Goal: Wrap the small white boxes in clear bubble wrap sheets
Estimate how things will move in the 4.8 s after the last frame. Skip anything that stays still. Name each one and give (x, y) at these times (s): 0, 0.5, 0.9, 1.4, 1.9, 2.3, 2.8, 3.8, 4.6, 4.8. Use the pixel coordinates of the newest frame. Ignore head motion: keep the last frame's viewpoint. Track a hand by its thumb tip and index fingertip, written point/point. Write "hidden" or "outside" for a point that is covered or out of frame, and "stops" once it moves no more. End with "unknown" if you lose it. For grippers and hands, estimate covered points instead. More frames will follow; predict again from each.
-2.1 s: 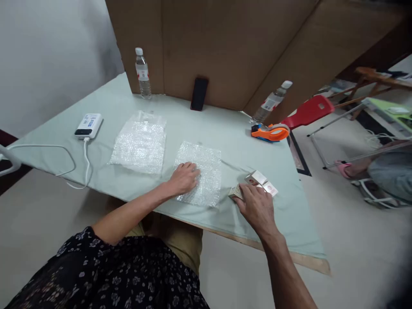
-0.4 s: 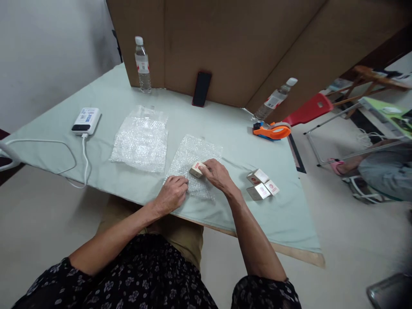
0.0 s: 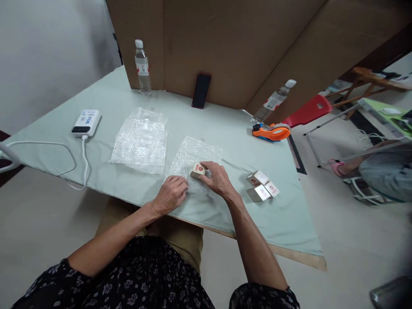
small white box with red logo: (198, 171) (199, 171) (201, 168) (199, 178) (199, 178) hidden hidden hidden (206, 183) (207, 183)
clear bubble wrap sheet: (196, 166) (198, 159) (200, 157) (199, 165) (199, 164) (198, 164) (197, 165) (207, 168) stops
left hand: (184, 189)/(188, 192) (192, 176)/(194, 177) (202, 167)/(198, 168) (200, 175)/(196, 175) (199, 174)/(194, 176) (195, 173)/(193, 174) (179, 169)/(174, 163) (194, 183)/(199, 185) (198, 182)/(199, 182) (198, 182)/(198, 182)
right hand: (200, 174)/(199, 165) (206, 172)/(205, 163) (207, 167)/(209, 171) (205, 174)/(206, 177) (206, 173)/(208, 176) (199, 182)/(196, 181) (194, 180)/(193, 175) (199, 187)/(196, 182) (211, 181)/(213, 181) (212, 180)/(216, 187)

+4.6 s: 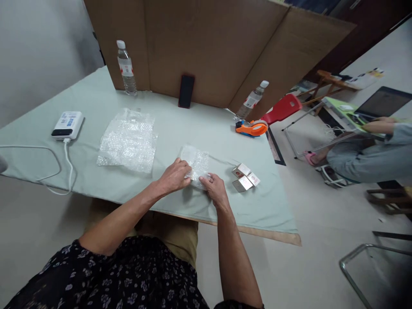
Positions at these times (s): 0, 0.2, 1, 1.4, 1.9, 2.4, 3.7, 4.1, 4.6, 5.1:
small white box with red logo: (195, 178) (195, 177) hidden hidden (189, 173) hidden (186, 175) (186, 176) (185, 176) (183, 176)
clear bubble wrap sheet: (195, 166) (194, 166) (187, 162) (187, 161) (189, 163) (189, 164) (187, 170) (186, 175) stops
left hand: (187, 177)/(188, 177) (187, 177)/(187, 178) (187, 179)/(192, 163) (189, 170)/(190, 165) (186, 173)/(191, 166) (187, 173)/(194, 170) (185, 170)/(182, 170) (176, 178)/(184, 171) (184, 180)/(187, 168) (181, 179)/(184, 168)
right hand: (199, 176)/(202, 176) (200, 174)/(204, 181) (189, 177)/(186, 176) (190, 177)/(188, 175) (195, 162)/(198, 163) (188, 154)/(195, 159) (190, 171)/(186, 172) (189, 182)/(186, 172) (189, 168)/(190, 178) (188, 162)/(187, 166)

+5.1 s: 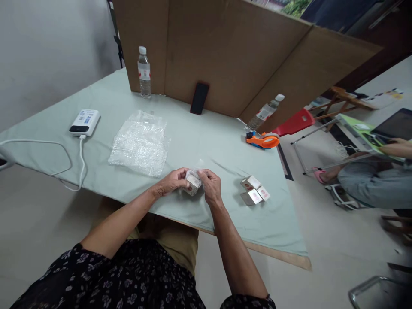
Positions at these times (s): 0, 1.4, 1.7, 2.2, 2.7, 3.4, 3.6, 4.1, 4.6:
small white box with red logo: (192, 183) (189, 181) (188, 181) (189, 180) (208, 164) (209, 162) (210, 161) (231, 159) (230, 161)
clear bubble wrap sheet: (192, 181) (189, 180) (188, 180) (189, 179) (207, 164) (209, 162) (209, 161) (230, 159) (229, 161)
clear bubble wrap sheet: (140, 144) (140, 144) (140, 144) (140, 144) (140, 144) (140, 144) (140, 144) (140, 144) (160, 156)
left hand: (191, 186)/(194, 175) (191, 177)/(189, 172) (188, 177)/(190, 170) (187, 175)/(188, 172) (182, 188)/(183, 175) (178, 191)/(185, 185) (174, 195)/(181, 191) (145, 184)/(154, 177) (156, 176)/(162, 177)
right hand: (199, 169)/(197, 174) (195, 174)/(190, 176) (188, 183)/(187, 179) (187, 185)/(188, 176) (207, 168)/(208, 161) (208, 173)/(211, 165) (208, 166)/(217, 151) (229, 160)/(233, 154) (204, 191)/(202, 189)

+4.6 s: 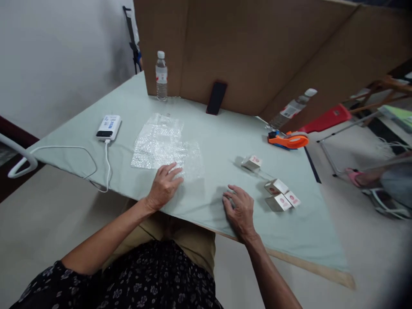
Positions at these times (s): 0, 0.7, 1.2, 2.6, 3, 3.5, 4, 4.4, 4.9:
small white box with red logo: (281, 203) (278, 204) (201, 190) (202, 190) (203, 192) (204, 195) (197, 194) stops
clear bubble wrap sheet: (180, 160) (203, 189) (201, 190) (206, 179) (207, 180) (208, 181) (204, 183) (204, 182) (210, 182)
left hand: (176, 180)/(182, 182) (193, 209)/(198, 210) (184, 205)/(188, 206) (195, 190)/(194, 193) (198, 190)/(194, 195) (199, 190)/(194, 192) (185, 189)/(183, 189) (186, 187)/(177, 178) (190, 187)/(185, 188)
right hand: (226, 197)/(223, 195) (273, 206)/(284, 205) (200, 194)/(204, 185) (207, 191)/(207, 194) (207, 192)/(207, 196) (214, 197)/(211, 195) (201, 198)/(196, 193) stops

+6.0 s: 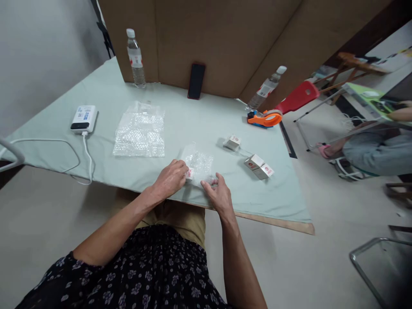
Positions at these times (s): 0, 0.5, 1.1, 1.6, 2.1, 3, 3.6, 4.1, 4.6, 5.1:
small white box with red logo: (190, 174) (191, 174) (191, 174) hidden hidden hidden (187, 169) (185, 176) (182, 179) (180, 178)
clear bubble wrap sheet: (197, 166) (195, 163) (192, 161) (192, 159) (193, 161) (193, 164) (187, 167) (186, 175) (183, 177) (181, 176)
left hand: (182, 175)/(187, 176) (183, 174)/(187, 175) (184, 174)/(188, 174) (189, 170)/(189, 167) (188, 173)/(194, 166) (189, 173)/(194, 172) (186, 171)/(185, 154) (180, 172)/(183, 169) (180, 179)/(185, 167) (178, 181)/(182, 161)
right hand: (201, 181)/(213, 173) (198, 174)/(208, 161) (191, 174)/(200, 159) (191, 180)/(188, 156) (197, 165)/(192, 162) (191, 152)/(197, 155) (188, 163)/(187, 163) (186, 183)/(184, 169) (184, 172)/(186, 176) (184, 161)/(187, 164)

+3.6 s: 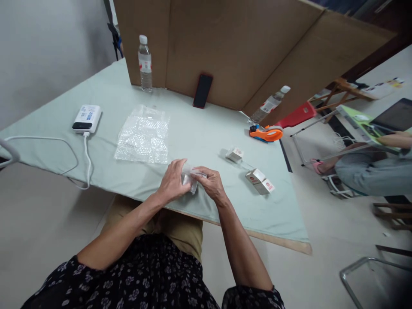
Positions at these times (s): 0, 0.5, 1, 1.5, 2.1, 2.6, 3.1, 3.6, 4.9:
small white box with red logo: (190, 180) (187, 187) (184, 190) (182, 189) (180, 190) (181, 188) (184, 188) (221, 173) (233, 164)
clear bubble wrap sheet: (190, 178) (188, 186) (185, 188) (183, 187) (182, 187) (183, 186) (185, 186) (221, 172) (232, 164)
clear bubble wrap sheet: (143, 137) (143, 137) (143, 137) (143, 137) (143, 137) (143, 137) (143, 137) (143, 137) (158, 151)
left hand: (188, 181)/(188, 163) (182, 182)/(185, 179) (182, 190)/(187, 177) (179, 191)/(185, 171) (182, 188)/(185, 170) (182, 183)/(185, 170) (182, 182)/(184, 168) (180, 185)/(180, 169) (162, 178)/(167, 180)
right hand: (192, 174)/(190, 174) (187, 194)/(186, 180) (187, 183)/(187, 187) (188, 172)/(189, 174) (187, 182)/(185, 183) (181, 190)/(183, 183) (181, 194)/(186, 180) (219, 177)/(226, 167) (225, 196)/(225, 190)

